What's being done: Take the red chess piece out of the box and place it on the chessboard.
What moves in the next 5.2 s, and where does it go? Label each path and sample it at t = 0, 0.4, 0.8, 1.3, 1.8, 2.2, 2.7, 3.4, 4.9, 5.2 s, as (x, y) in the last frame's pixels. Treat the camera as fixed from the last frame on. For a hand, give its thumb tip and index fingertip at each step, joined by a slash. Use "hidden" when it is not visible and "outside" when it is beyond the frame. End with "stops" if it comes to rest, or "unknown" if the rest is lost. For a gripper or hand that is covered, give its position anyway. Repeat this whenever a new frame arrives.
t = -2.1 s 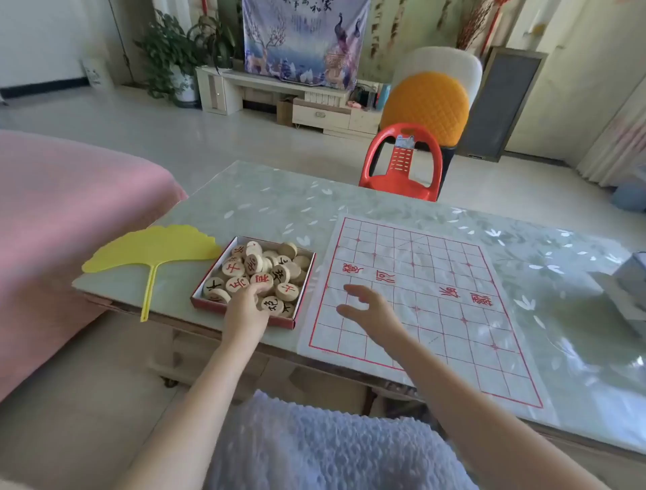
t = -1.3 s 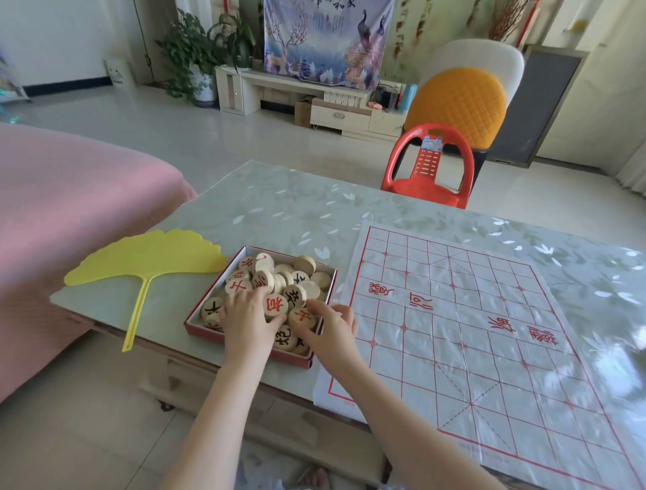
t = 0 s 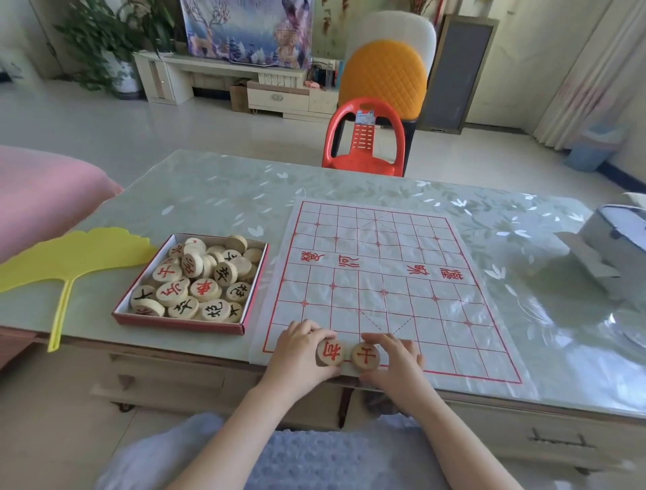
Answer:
wooden chess piece, red 兵 (soldier): (173, 292) (173, 292) (171, 290) (174, 283) (253, 296) (251, 289) (289, 261) (284, 277) stops
wooden chess piece, red 車 (chariot): (205, 288) (205, 288) (201, 287) (213, 278) (270, 349) (264, 347) stops
wooden chess piece, red 兵 (soldier): hidden hidden hidden hidden (148, 307) (148, 307) (148, 307) (148, 307) (145, 285) (158, 280)
wooden chess piece, red 帅 (general): hidden hidden hidden hidden (191, 264) (191, 264) (191, 264) (191, 264) (191, 270) (213, 261)
left hand: (346, 360)/(339, 325) (244, 300)/(246, 283) (182, 289)/(170, 272) (188, 289)/(171, 268) (262, 307)/(254, 279) (260, 299)/(253, 272) (295, 265)/(288, 246) (269, 261)/(266, 244) (141, 283)/(148, 266) (177, 289)/(159, 263)
right hand: (361, 369)/(359, 331) (309, 325)/(306, 300) (210, 289)/(210, 271) (202, 281)/(219, 261) (259, 354)/(269, 328) (258, 351)/(269, 314) (315, 304)/(322, 285) (307, 303)/(313, 282) (197, 270)/(176, 247) (200, 270)/(212, 241)

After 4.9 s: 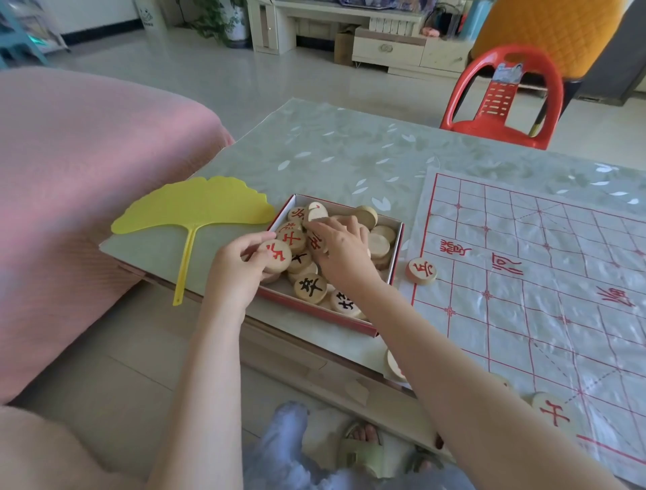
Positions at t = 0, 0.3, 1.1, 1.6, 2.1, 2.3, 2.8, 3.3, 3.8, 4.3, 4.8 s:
wooden chess piece, red 兵 (soldier): (274, 255) (291, 253) (525, 325) (570, 334) (565, 325) (584, 313) (573, 316) stops
wooden chess piece, red 帅 (general): (317, 242) (351, 240) (623, 402) (607, 431) (600, 431) stops
wooden chess piece, red 士 (advisor): (292, 238) (292, 238) (292, 238) (292, 238) (292, 238) (292, 238) (292, 238) (292, 238) (294, 238) (296, 237) (354, 255)
wooden chess piece, red 馬 (horse): hidden hidden (325, 245) (325, 245) (325, 245) (325, 245) (325, 245) (325, 245) (325, 245) (324, 245) (431, 292)
left hand: (269, 251)/(277, 232) (310, 267)/(292, 232) (546, 354)/(529, 300) (588, 362)/(575, 311) (583, 349)/(571, 306) (603, 335)/(587, 293) (590, 330)/(570, 288) (479, 285)/(484, 267) (303, 255)/(299, 237) (307, 244)/(296, 225) (368, 272)/(357, 235)
right hand: (324, 245)/(304, 213) (335, 248)/(350, 212) (595, 412)/(607, 370) (587, 448)/(589, 397) (604, 429)/(610, 370) outside outside (609, 369)/(611, 346) (410, 279)/(407, 260) (340, 255)/(316, 221) (415, 302)/(422, 273)

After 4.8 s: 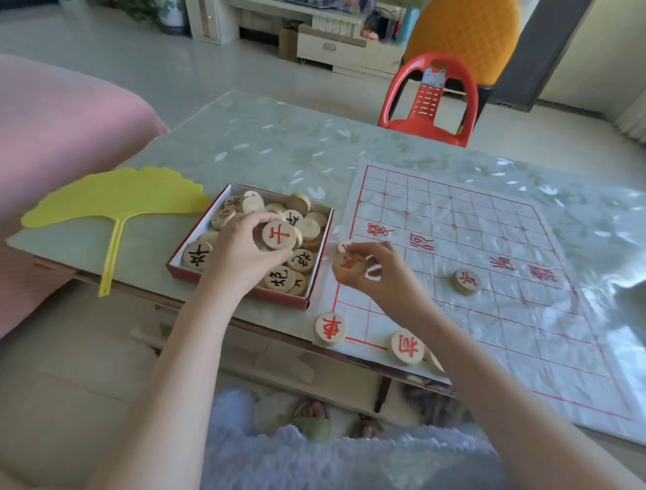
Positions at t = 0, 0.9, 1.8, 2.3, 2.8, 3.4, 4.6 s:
wooden chess piece, red 士 (advisor): (280, 235) (348, 253) (536, 370) (520, 375) stops
wooden chess piece, red 馬 (horse): (349, 265) (362, 334) stops
left hand: (293, 249)/(283, 217) (358, 273)/(355, 237) (560, 397)/(543, 349) (553, 374)/(530, 322) (318, 251)/(317, 237) (252, 228)/(249, 211) (294, 234)/(286, 205)
right hand: (334, 273)/(342, 249) (348, 350)/(357, 303) (560, 335)/(551, 320) (559, 333)/(551, 317) (458, 298)/(462, 278) (327, 238)/(326, 227) (315, 227)/(310, 211)

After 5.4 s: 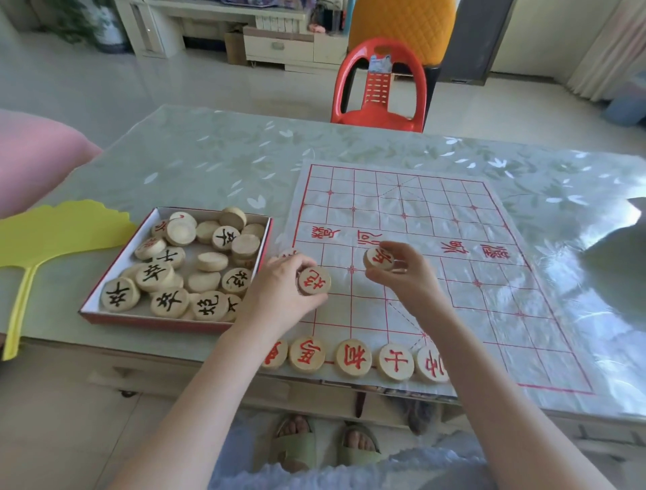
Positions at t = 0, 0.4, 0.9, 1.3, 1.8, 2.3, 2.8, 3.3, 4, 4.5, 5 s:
wooden chess piece, red 兵 (soldier): (380, 259) (356, 260) (354, 266) stops
wooden chess piece, red 炮 (cannon): (150, 248) (150, 248) (150, 248) (150, 248) (151, 245) (166, 248) (173, 250) (173, 248) (279, 263) (441, 297) (528, 306)
wooden chess piece, red 車 (chariot): (181, 231) (181, 231) (181, 231) (181, 231) (181, 231) (186, 238) (195, 258) (219, 260) (347, 276) (529, 306) (603, 365)
left hand: (331, 294)/(317, 266) (331, 291)/(319, 261) (330, 285)/(313, 254) (185, 264)/(188, 246) (152, 240)/(143, 231) (164, 247)/(150, 233) (186, 252)/(169, 230) (191, 253)/(172, 224) (298, 279)/(288, 244) (459, 314)/(452, 276) (544, 323)/(537, 286)
right hand: (365, 270)/(378, 241) (346, 270)/(355, 242) (342, 264)/(352, 235) (286, 262)/(287, 240) (200, 242)/(197, 214) (194, 250)/(188, 225) (195, 275)/(190, 248) (222, 280)/(216, 233) (336, 293)/(344, 255) (502, 322)/(515, 281) (580, 382)/(576, 329)

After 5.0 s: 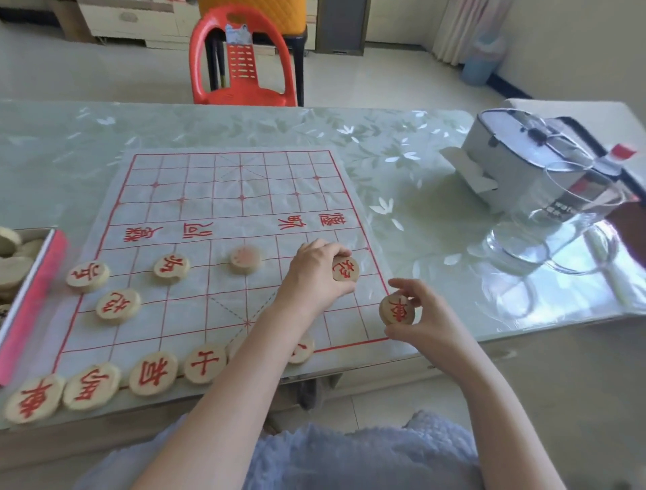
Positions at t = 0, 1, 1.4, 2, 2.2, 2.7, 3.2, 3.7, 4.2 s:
wooden chess piece, red 車 (chariot): (397, 310) (404, 327) (410, 326) (419, 324) stops
wooden chess piece, red 兵 (soldier): outside outside outside outside outside outside outside outside (6, 258)
wooden chess piece, red 馬 (horse): outside outside outside outside outside outside outside outside (89, 277)
left hand: (356, 282)/(352, 248) (363, 284)/(351, 246) (305, 247)/(299, 225) (60, 274)/(64, 253) outside outside outside outside (32, 266)/(1, 228)
right hand: (387, 330)/(384, 280) (392, 344)/(386, 303) (339, 304)/(340, 270) (167, 293)/(164, 265) (86, 291)/(82, 266) outside outside outside (65, 296)/(84, 242)

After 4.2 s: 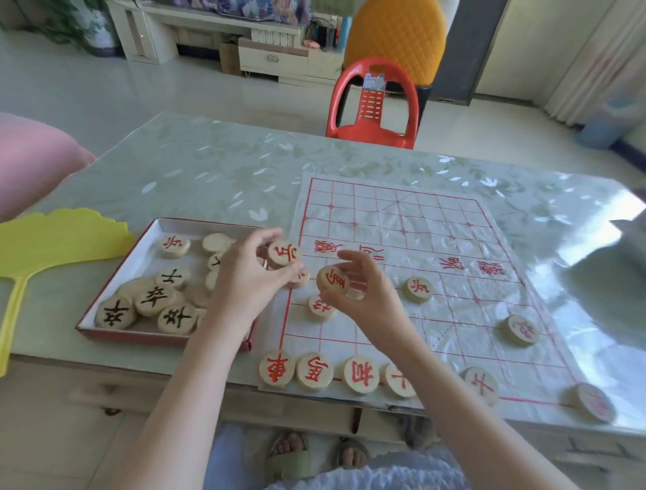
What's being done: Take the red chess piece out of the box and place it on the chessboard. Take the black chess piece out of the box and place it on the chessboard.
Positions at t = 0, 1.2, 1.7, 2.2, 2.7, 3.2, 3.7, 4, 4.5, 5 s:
wooden chess piece, red 兵 (soldier): (284, 253) (492, 294) (480, 291) (483, 293) (477, 293) (471, 293) stops
wooden chess piece, red 馬 (horse): (332, 280) (554, 391) (547, 393) (547, 393) (547, 393) (547, 393) (547, 393) hidden hidden hidden
wooden chess piece, red 兵 (soldier): (175, 245) (175, 245) (175, 245) (175, 245) (175, 245) (175, 245) (183, 244) (190, 250) (176, 244) (172, 245)
left hand: (303, 263)/(284, 229) (513, 309)/(496, 281) (493, 299)/(482, 273) (497, 292)/(484, 266) (372, 249)/(374, 241) (201, 268)/(209, 249) (179, 257)/(179, 235) (201, 255)/(182, 239) (193, 248)/(174, 226) (189, 252)/(170, 225)
right hand: (320, 291)/(335, 251) (543, 385)/(537, 348) (541, 389)/(536, 338) (530, 358)/(533, 322) (459, 310)/(458, 283) (339, 290)/(339, 267) (260, 250)/(253, 234) (258, 242)/(249, 236) (261, 240)/(239, 233) (255, 234)/(234, 225)

